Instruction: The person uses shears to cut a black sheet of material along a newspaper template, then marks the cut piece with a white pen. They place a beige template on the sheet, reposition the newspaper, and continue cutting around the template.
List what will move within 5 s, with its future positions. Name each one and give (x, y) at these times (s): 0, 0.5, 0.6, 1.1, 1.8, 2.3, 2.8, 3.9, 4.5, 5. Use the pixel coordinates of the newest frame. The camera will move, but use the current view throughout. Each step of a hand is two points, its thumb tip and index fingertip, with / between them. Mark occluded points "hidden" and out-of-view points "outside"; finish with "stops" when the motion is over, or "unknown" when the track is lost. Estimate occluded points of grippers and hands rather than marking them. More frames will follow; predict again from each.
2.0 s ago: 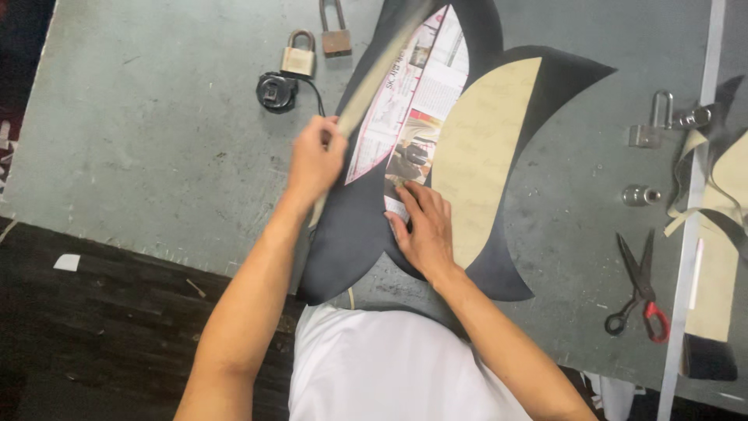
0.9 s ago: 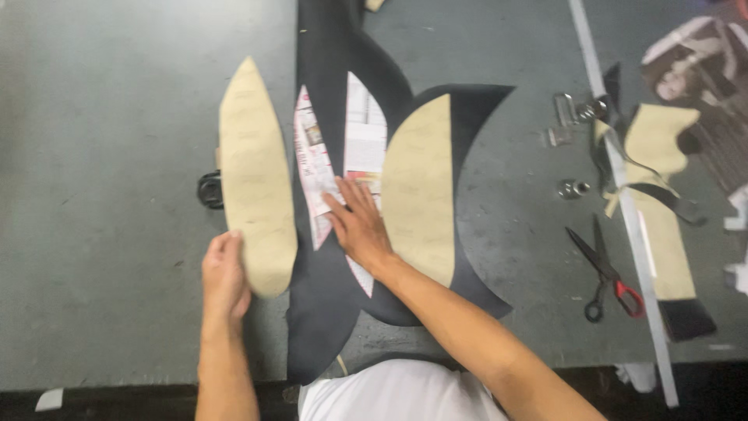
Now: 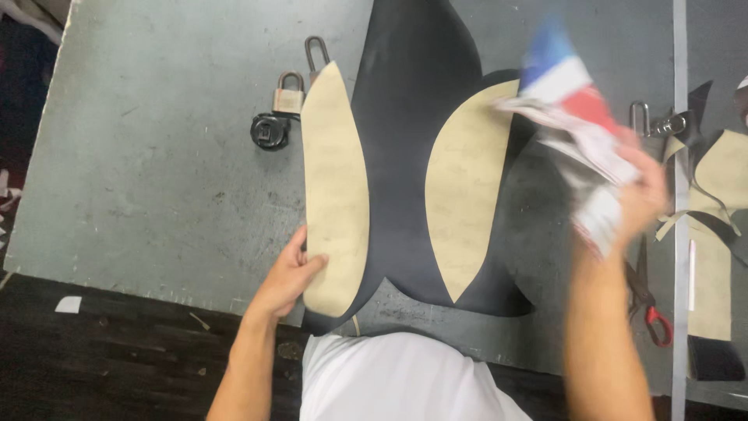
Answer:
beige leaf-shaped template: (335, 193) (355, 168) (362, 165) (354, 178) (356, 184) (356, 184) (356, 184) (406, 192) (401, 176) (404, 161)
pink-edged newspaper template: (573, 158) (572, 189) (569, 197) (580, 209) stops
newspaper template with photo and blue-red back: (573, 105) (598, 145) (586, 165) (603, 202) stops
rusty long-shackle padlock: (317, 58) (317, 58) (317, 58) (317, 58) (317, 58) (317, 58) (317, 58) (329, 28) outside outside
black tape measure: (270, 131) (270, 131) (270, 131) (270, 131) (270, 131) (270, 131) (270, 131) (314, 101) (292, 53) (292, 53)
thin beige scrap strip: (356, 326) (356, 326) (356, 326) (356, 326) (270, 325) (223, 324) hidden hidden hidden hidden
left hand: (325, 259)/(321, 221) (335, 231)/(343, 179) (335, 234)/(347, 181) (324, 249)/(317, 246) (317, 254)/(317, 250) (81, 374)/(60, 369) (282, 216)/(272, 193) (319, 77)/(331, 51) (389, 151)/(402, 113) (384, 165)/(406, 110)
right hand: (599, 161)/(610, 154) (594, 241)/(592, 221) (579, 243)/(586, 215) (474, 234)/(477, 205) (418, 237)/(423, 208) (410, 237)/(412, 208) (413, 237)/(417, 210) (389, 242)/(409, 220) (392, 236)/(416, 215) (393, 246)/(417, 223)

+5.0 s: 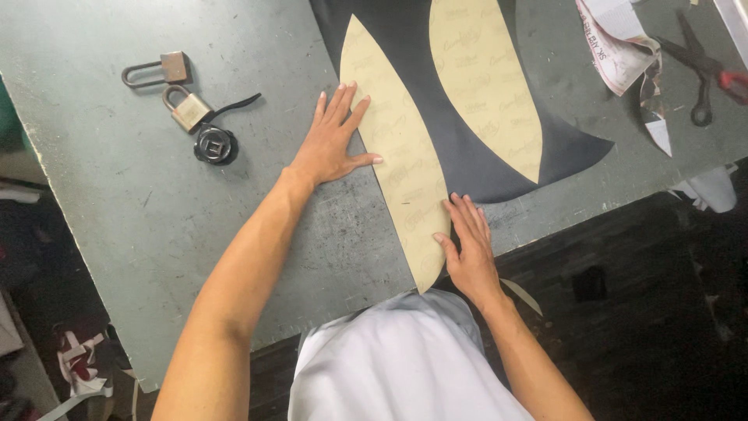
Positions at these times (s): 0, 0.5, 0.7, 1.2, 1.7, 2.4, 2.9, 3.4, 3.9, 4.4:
beige leaf-shaped template: (397, 152) (404, 154) (403, 162) (397, 185) (400, 176) (405, 160) (404, 159) (398, 149) (398, 151) (402, 157)
black sheet of material: (421, 70) (425, 79) (420, 77) (419, 68) (440, 63) (432, 173) stops
beige half-oval piece: (485, 76) (485, 76) (491, 87) (495, 74) (503, 68) (482, 168) stops
left hand: (381, 165)/(368, 99) (372, 127)/(363, 92) (366, 73)/(364, 48) (376, 45)/(375, 2) unknown
right hand: (437, 237)/(447, 202) (480, 219)/(489, 192) (490, 199)/(503, 171) (474, 184)/(484, 150) (482, 165)/(498, 132) (430, 307)/(459, 257) (430, 282)/(448, 241) (419, 274)/(432, 233) (436, 266)/(453, 228) (430, 268)/(463, 228)

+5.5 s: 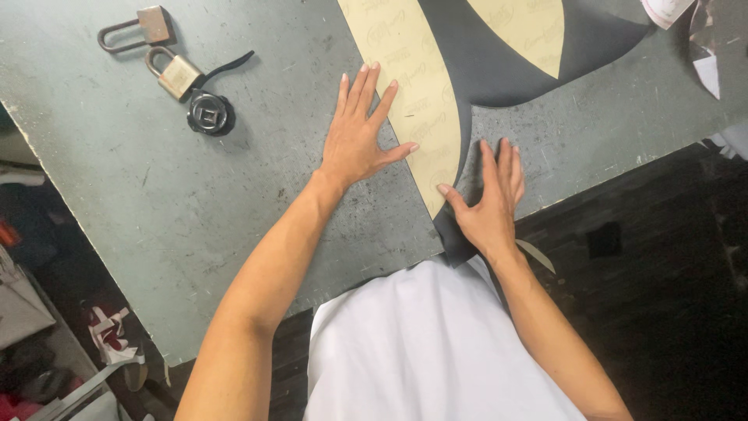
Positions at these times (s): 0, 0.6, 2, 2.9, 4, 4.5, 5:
beige leaf-shaped template: (409, 76) (405, 60) stops
left hand: (415, 150)/(396, 81) (412, 142)/(395, 80) (394, 97)/(366, 50) (358, 23)/outside (360, 20)/outside stops

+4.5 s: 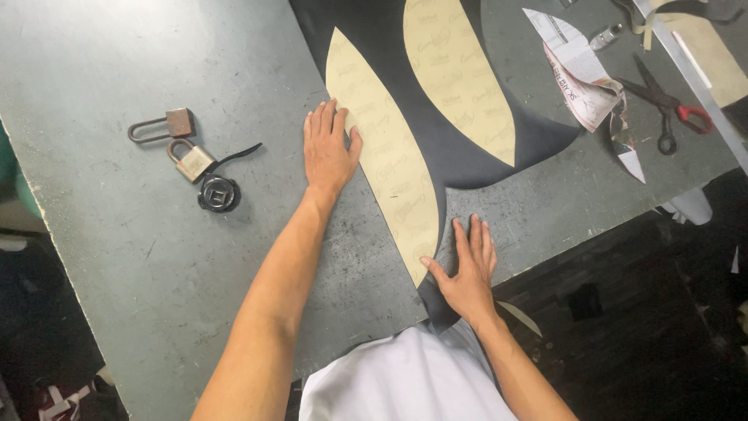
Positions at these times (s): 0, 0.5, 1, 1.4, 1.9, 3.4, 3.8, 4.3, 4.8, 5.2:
beige leaf-shaped template: (388, 154) (388, 154) (388, 154) (391, 168) (361, 180) (293, 195) stops
newspaper template with photo and blue-red back: (594, 80) (594, 80) (594, 80) (594, 80) (622, 91) (391, 166) (411, 168) (426, 158) (398, 156) (395, 162)
left hand: (353, 131)/(343, 111) (355, 132)/(345, 112) (353, 131)/(344, 112) (403, 169)/(403, 133) (406, 217)/(410, 178) (366, 105)/(361, 94) (371, 111)/(359, 62) (396, 222)/(435, 243) (416, 227)/(429, 240) (417, 228)/(432, 252)
right hand: (424, 262)/(457, 221) (427, 262)/(460, 221) (431, 260)/(457, 222) (471, 245)/(482, 220) (612, 160)/(648, 137) (425, 242)/(436, 225) (470, 242)/(480, 216) (426, 100)/(424, 73) (432, 166)/(444, 136) (439, 235)/(442, 217)

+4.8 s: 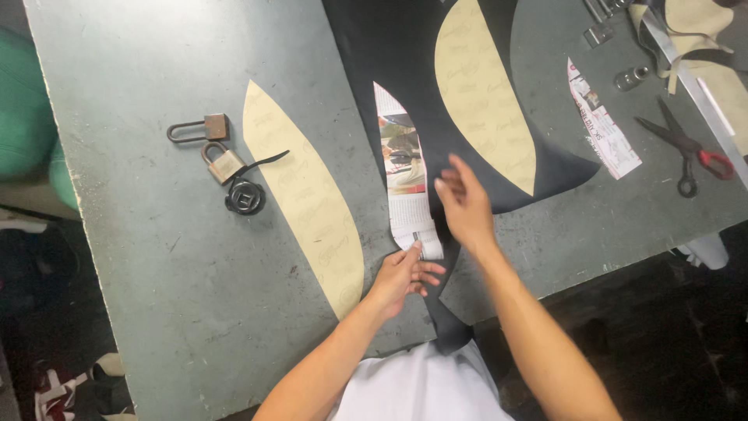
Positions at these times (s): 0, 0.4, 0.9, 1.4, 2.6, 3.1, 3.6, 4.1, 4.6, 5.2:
pink-edged newspaper template: (600, 123) (600, 123) (600, 123) (598, 133) (478, 185) (414, 168) (415, 177) (407, 199) (406, 192) (398, 189)
newspaper template with photo and blue-red back: (406, 173) (402, 179) (418, 201) (484, 69) (508, 21) stops
left hand: (417, 243)/(429, 257) (418, 244)/(431, 270) (404, 181)/(403, 166) (465, 80)/(457, 30) (460, 186)/(462, 178) (391, 158)/(395, 159) (377, 158)/(375, 158) (379, 154)/(361, 141) (368, 141)/(361, 113) (412, 218)/(398, 171)
right hand: (437, 186)/(451, 158) (439, 253)/(444, 236) (440, 262)/(440, 245) (598, 170)/(617, 158) (464, 232)/(484, 191) (447, 249)/(440, 232) (458, 245)/(448, 242) (429, 266)/(416, 269) (429, 269)/(417, 276) (426, 274)/(416, 284)

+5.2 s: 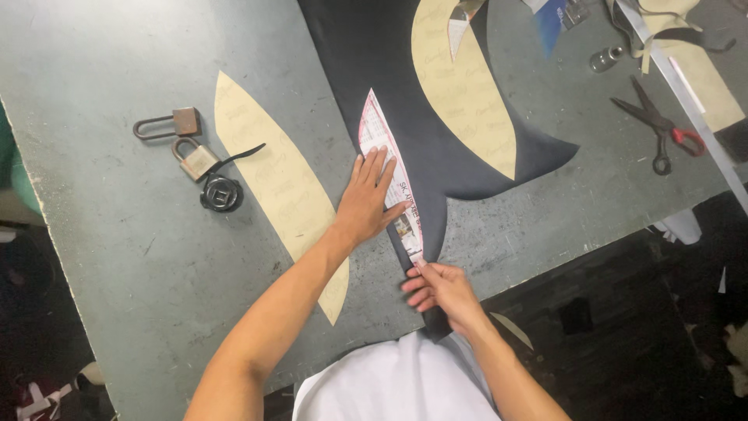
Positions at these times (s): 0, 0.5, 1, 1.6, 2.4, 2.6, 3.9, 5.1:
left hand: (409, 207)/(393, 159) (412, 227)/(399, 163) (414, 228)/(401, 162) (414, 228)/(400, 160) (413, 227)/(399, 156) (412, 228)/(399, 157) (410, 228)/(399, 160) (403, 207)/(395, 155)
right hand: (424, 263)/(414, 274) (436, 251)/(448, 252) (425, 259)/(446, 252) (425, 260)/(443, 251) (428, 253)/(442, 250) (429, 250)/(444, 251) (423, 257)/(443, 254) (424, 256)/(446, 252)

